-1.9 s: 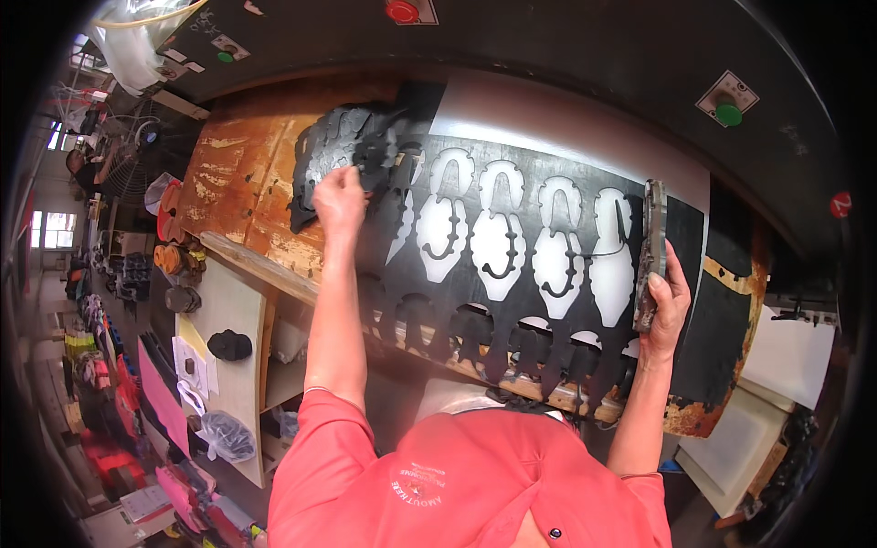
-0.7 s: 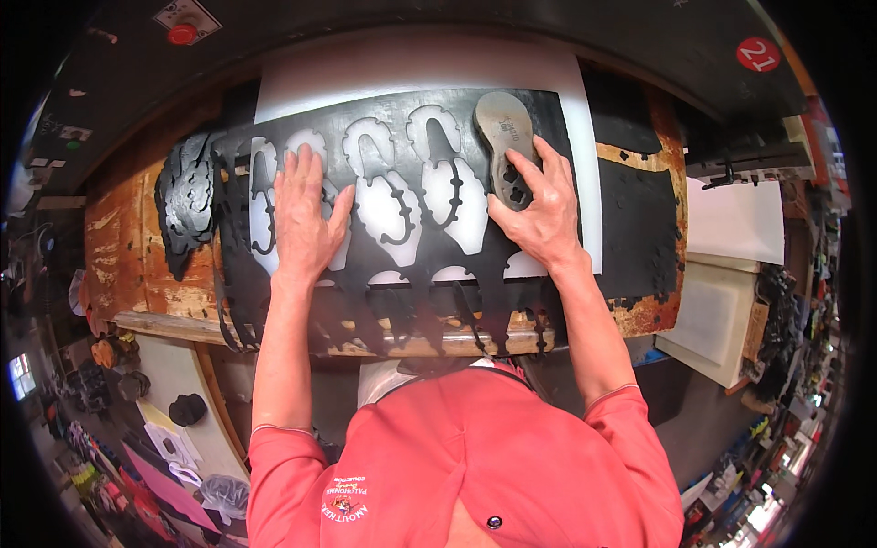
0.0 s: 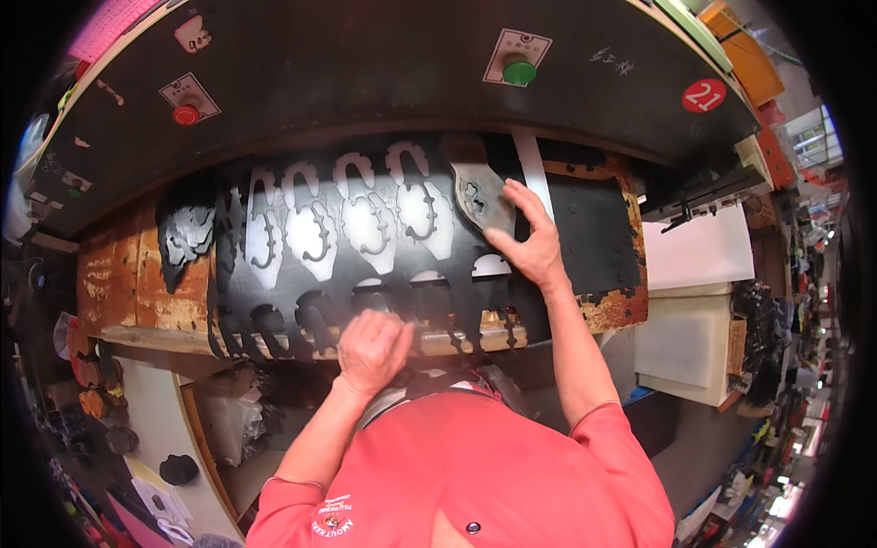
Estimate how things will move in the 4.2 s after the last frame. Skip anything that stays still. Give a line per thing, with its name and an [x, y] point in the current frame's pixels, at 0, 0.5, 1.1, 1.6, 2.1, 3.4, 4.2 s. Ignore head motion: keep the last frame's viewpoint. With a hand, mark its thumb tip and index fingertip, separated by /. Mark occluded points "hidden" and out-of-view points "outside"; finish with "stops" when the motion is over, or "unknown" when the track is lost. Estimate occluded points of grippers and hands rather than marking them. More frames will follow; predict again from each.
metal sole-shaped cutting die: [478, 189] hidden hidden hidden hidden [512, 178] [501, 184]
black cut rubber sole piece: hidden hidden hidden hidden hidden [503, 183] [249, 160]
worn wooden sliding press table: [370, 260] [364, 290] [370, 290] [367, 289] [356, 277] [388, 256] [388, 256]
left hand: [407, 324]/[398, 330] [397, 301]/[387, 309] [395, 292]/[384, 301] [400, 287]/[388, 295] [401, 296]/[389, 304] [514, 216]/[502, 215] [233, 190]/[242, 197]
right hand: [491, 232]/[506, 192] [519, 203]/[520, 204] [522, 234]/[524, 237] [488, 280]/[492, 283] [496, 287]/[498, 289] [520, 186]/[519, 168] [507, 200]/[511, 176]

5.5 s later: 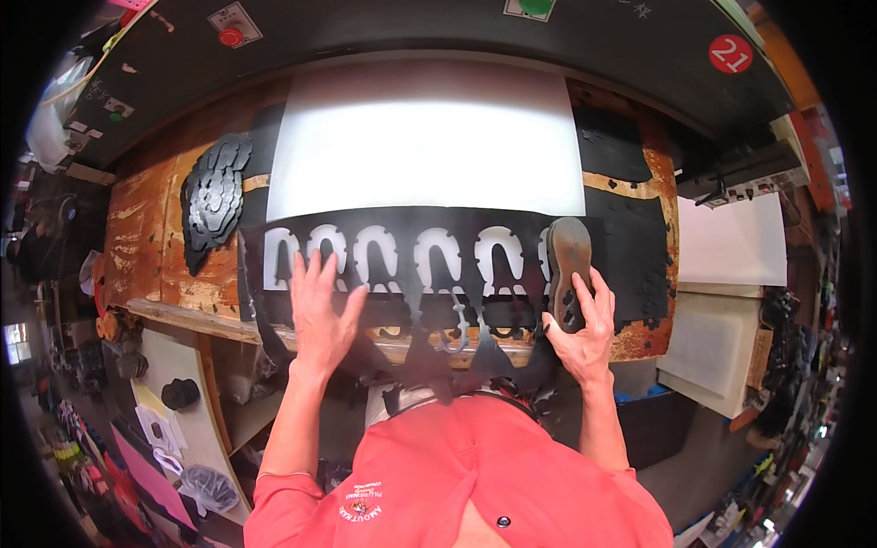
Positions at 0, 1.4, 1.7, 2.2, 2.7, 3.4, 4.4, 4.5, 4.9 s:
metal sole-shaped cutting die: [569, 271] [636, 241] [630, 255] [643, 258] stops
black rubber sheet with cutouts: [418, 288] [427, 302] [424, 303] [401, 294] [407, 351] [510, 376] [460, 528] [501, 479] [501, 479]
left hand: [359, 290]/[332, 250] [361, 252]/[349, 219] [358, 252]/[348, 220] [358, 253]/[353, 234] [376, 321]/[383, 297] [543, 408]/[532, 405] outside outside outside
right hand: [549, 318]/[575, 276] [619, 268]/[635, 250] [645, 267]/[646, 254] [526, 310]/[552, 274] [521, 420]/[526, 416] [565, 514]/[569, 513] outside outside [446, 496]/[447, 493]

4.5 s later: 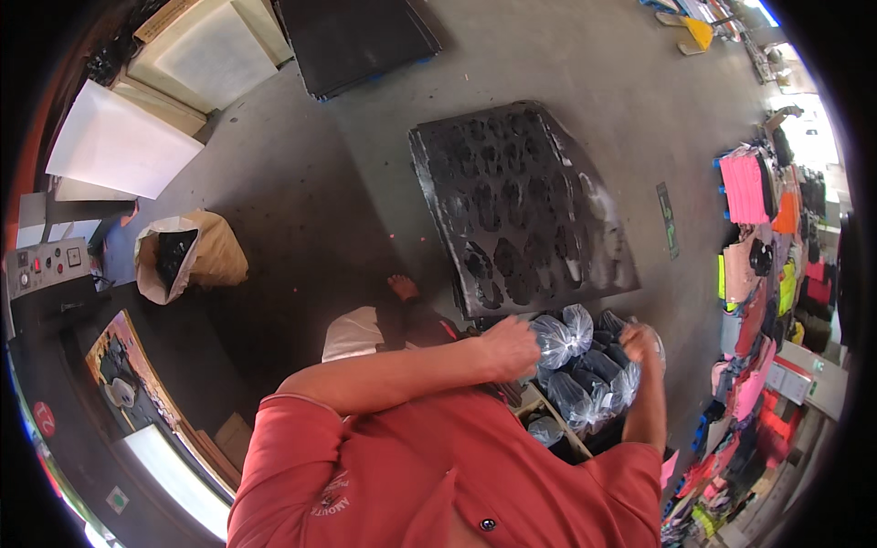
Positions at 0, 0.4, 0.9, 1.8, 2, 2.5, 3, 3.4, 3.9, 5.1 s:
large smooth black rubber sheet: [356, 38] [356, 38] [356, 38] [356, 38] [356, 38] [356, 38] [356, 38] [356, 38] [322, 33] [327, 38]
left hand: [530, 362]/[520, 347] [471, 392]/[584, 323] unknown
right hand: [629, 326]/[625, 321] [490, 293]/[491, 287] [441, 193]/[447, 190] [382, 33]/[385, 39] [365, 27]/[369, 33] [366, 54]/[373, 59] [351, 3]/[354, 3] [315, 1]/outside outside [319, 1]/[318, 2]

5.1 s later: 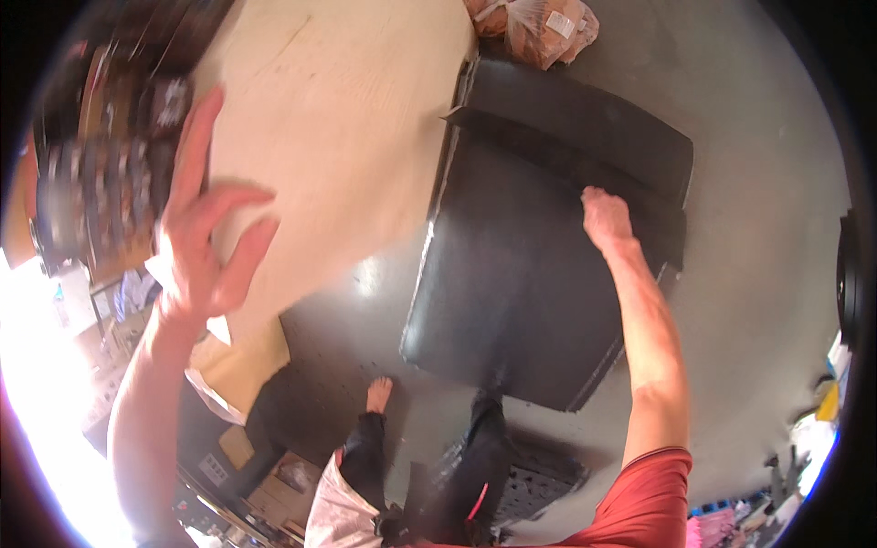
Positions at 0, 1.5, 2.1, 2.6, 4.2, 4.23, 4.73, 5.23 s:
large smooth black rubber sheet: [548, 240] [426, 545] outside outside [201, 486] [206, 482] [218, 461] [206, 461]
left hand: [258, 218]/[257, 195] outside outside outside [244, 526]/[246, 520] [244, 525]/[246, 520] [241, 529]/[242, 525] [191, 493]/[193, 491]
right hand: [589, 207]/[587, 202] outside outside outside [178, 529]/[173, 521] [184, 520]/[176, 511] [208, 470]/[212, 460] [153, 453]/[146, 439]

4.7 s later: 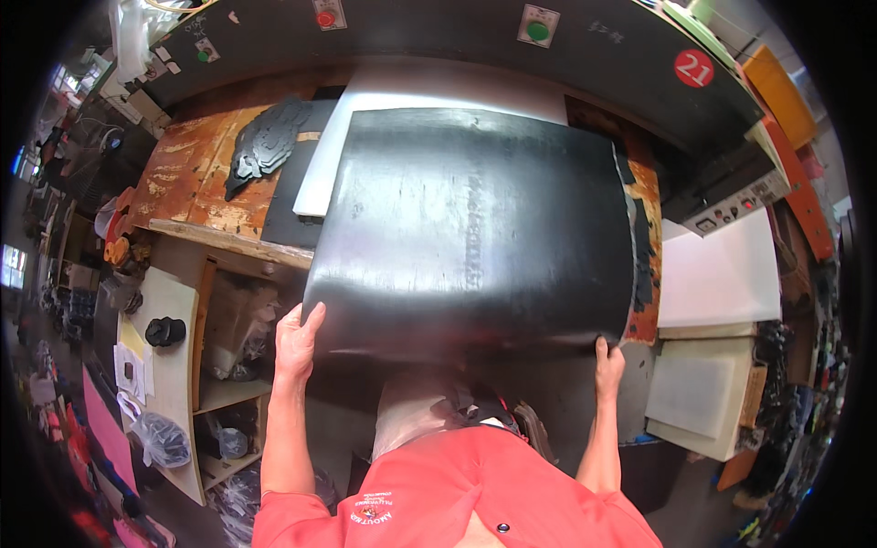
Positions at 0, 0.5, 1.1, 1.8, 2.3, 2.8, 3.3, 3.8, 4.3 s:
metal sole-shaped cutting die: [641, 297] [641, 297] [641, 297] [641, 297] [641, 297] [638, 227] [658, 234] [563, 165] [579, 181]
large smooth black rubber sheet: [473, 233] [475, 203] [502, 202] [481, 175] [471, 175] [481, 181] [474, 175] [466, 167] [469, 160]
left hand: [321, 303]/[328, 297] [379, 100]/[359, 92] [427, 138]/[412, 117] [403, 153]/[390, 134] [387, 133]/[375, 115] [367, 130]/[364, 112] [376, 139]/[365, 112] [388, 144]/[374, 114] [383, 152]/[371, 123]
right hand: [599, 340]/[599, 340] [616, 157]/[636, 160] [559, 164]/[567, 146] [556, 141]/[564, 130] [535, 151]/[546, 134] [621, 254]/[648, 235] [647, 259]/[665, 240] [552, 212]/[568, 180] [575, 229]/[590, 188]

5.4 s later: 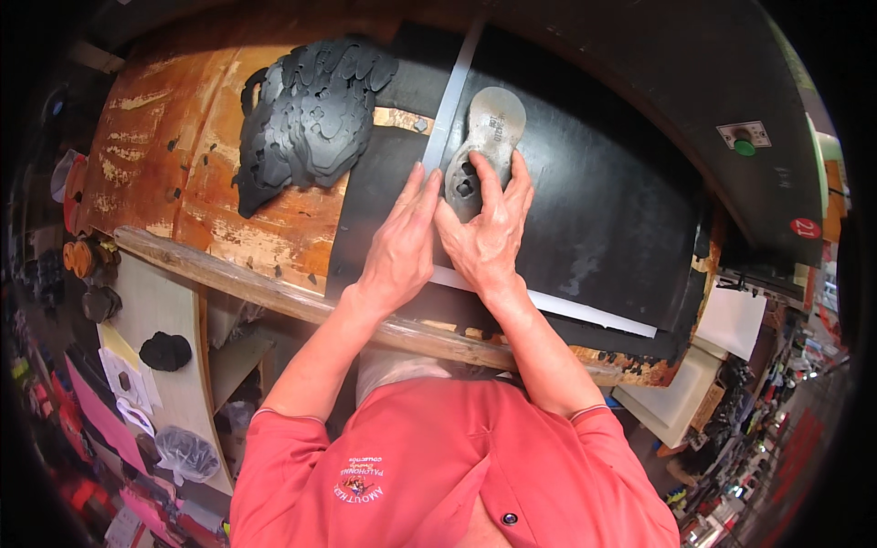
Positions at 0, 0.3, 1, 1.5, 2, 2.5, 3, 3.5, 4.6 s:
metal sole-shaped cutting die: [484, 151] [459, 156] [459, 156] [459, 156] [459, 156] [439, 214] [498, 243] stops
black cut rubber sole piece: hidden hidden hidden hidden hidden hidden [471, 261] [473, 267] [277, 202]
worn wooden sliding press table: [411, 219] [444, 226] [452, 201] [427, 192] [379, 247] [374, 303] stops
left hand: [423, 221]/[436, 173] [435, 296]/[447, 282] [455, 183]/[434, 194] [462, 182]/[441, 193] [433, 281]/[431, 274] [384, 303]/[379, 281] [479, 328]/[470, 283] [464, 313]/[469, 287] [259, 238]/[262, 213]
right hand: [439, 200]/[475, 155] [524, 235]/[545, 207] [624, 228]/[624, 233] [601, 233]/[601, 238] [553, 258]/[562, 242] [408, 285]/[441, 228] [493, 302]/[498, 242] [504, 301]/[501, 244] [505, 300]/[502, 243]

